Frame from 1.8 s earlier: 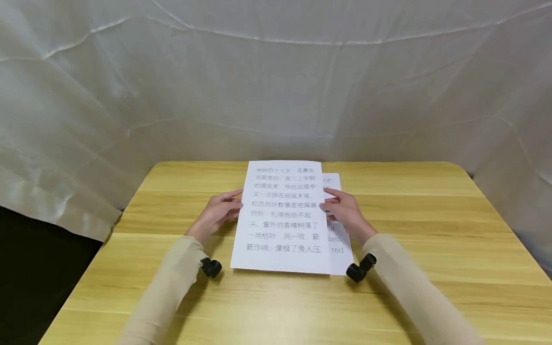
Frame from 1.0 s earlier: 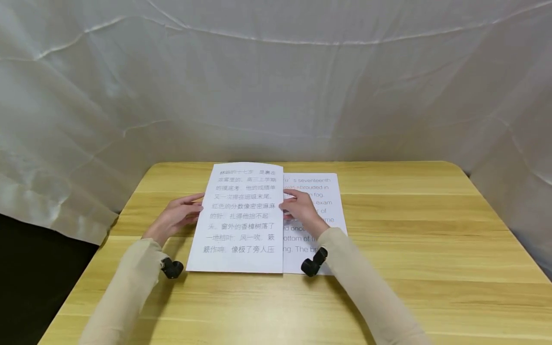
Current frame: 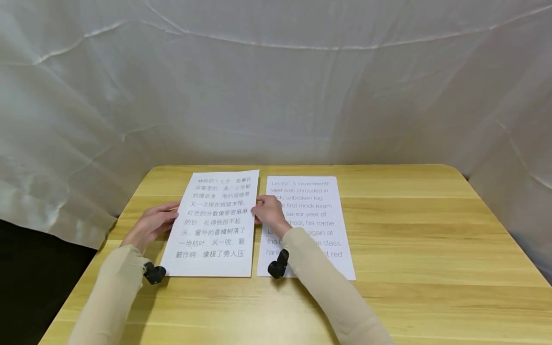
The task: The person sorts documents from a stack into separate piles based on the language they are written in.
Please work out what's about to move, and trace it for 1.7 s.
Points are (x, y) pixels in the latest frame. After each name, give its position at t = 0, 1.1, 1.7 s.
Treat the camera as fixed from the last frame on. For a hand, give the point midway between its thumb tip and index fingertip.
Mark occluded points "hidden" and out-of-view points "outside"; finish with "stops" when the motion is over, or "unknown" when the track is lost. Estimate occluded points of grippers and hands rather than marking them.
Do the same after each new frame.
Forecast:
right hand: (256, 204) (258, 215) unknown

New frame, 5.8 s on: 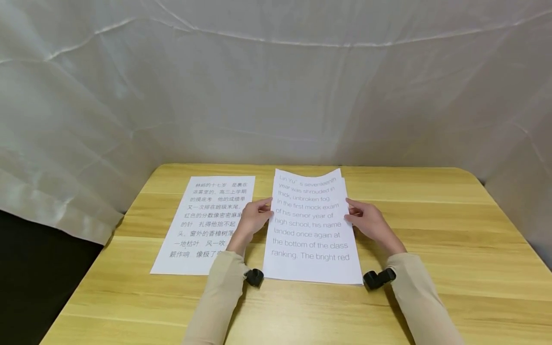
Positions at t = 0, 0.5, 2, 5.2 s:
white sheet with English text: (310, 224) (312, 219) (343, 219) (410, 230)
left hand: (274, 205) (272, 204) (300, 205) (364, 207)
right hand: (348, 207) (355, 205) (381, 205) unknown

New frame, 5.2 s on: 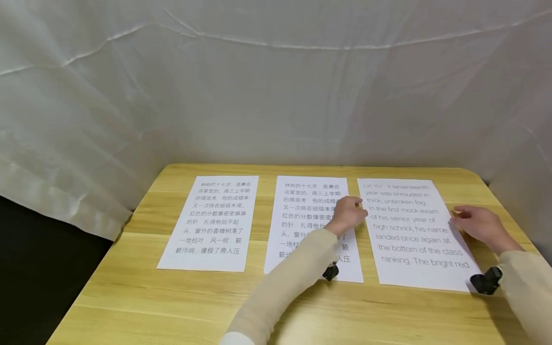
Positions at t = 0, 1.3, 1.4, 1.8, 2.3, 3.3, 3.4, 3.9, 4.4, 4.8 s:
white sheet with Chinese text: (312, 224) (312, 224) (312, 224) (312, 224) (312, 224) (304, 216) stops
left hand: (365, 207) (296, 197) (292, 196) (282, 199) (277, 203) (282, 210) (281, 208) stops

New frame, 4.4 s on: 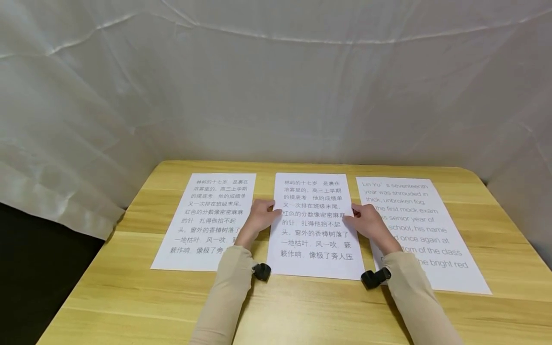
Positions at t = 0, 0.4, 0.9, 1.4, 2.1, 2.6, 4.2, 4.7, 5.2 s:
white sheet with Chinese text: (313, 221) (313, 221) (313, 218) (316, 213) (312, 215) (312, 213) (245, 209) (227, 203) (222, 204)
left hand: (281, 207) (280, 203) (276, 203) (275, 198) (272, 198) (270, 198) (211, 192) (194, 187) (188, 190)
right hand: (349, 211) (350, 208) (354, 203) (360, 197) (357, 200) (356, 201) (285, 193) (267, 190) (262, 192)

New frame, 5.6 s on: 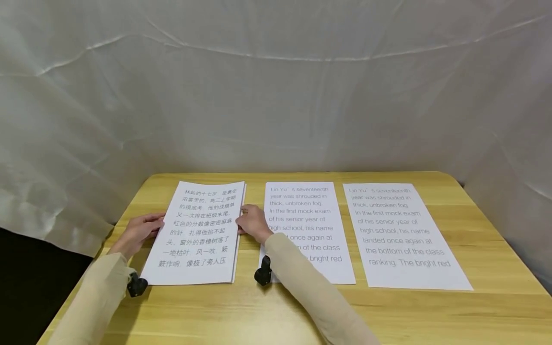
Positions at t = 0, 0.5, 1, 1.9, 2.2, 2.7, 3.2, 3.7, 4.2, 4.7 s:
left hand: (167, 217) (161, 216) (176, 207) (262, 208) (269, 210) (266, 208) (270, 216) (273, 219) (270, 211) (267, 210)
right hand: (242, 214) (238, 215) (248, 213) (310, 196) (329, 201) (342, 204) (341, 214) (337, 215) (338, 209) (340, 208)

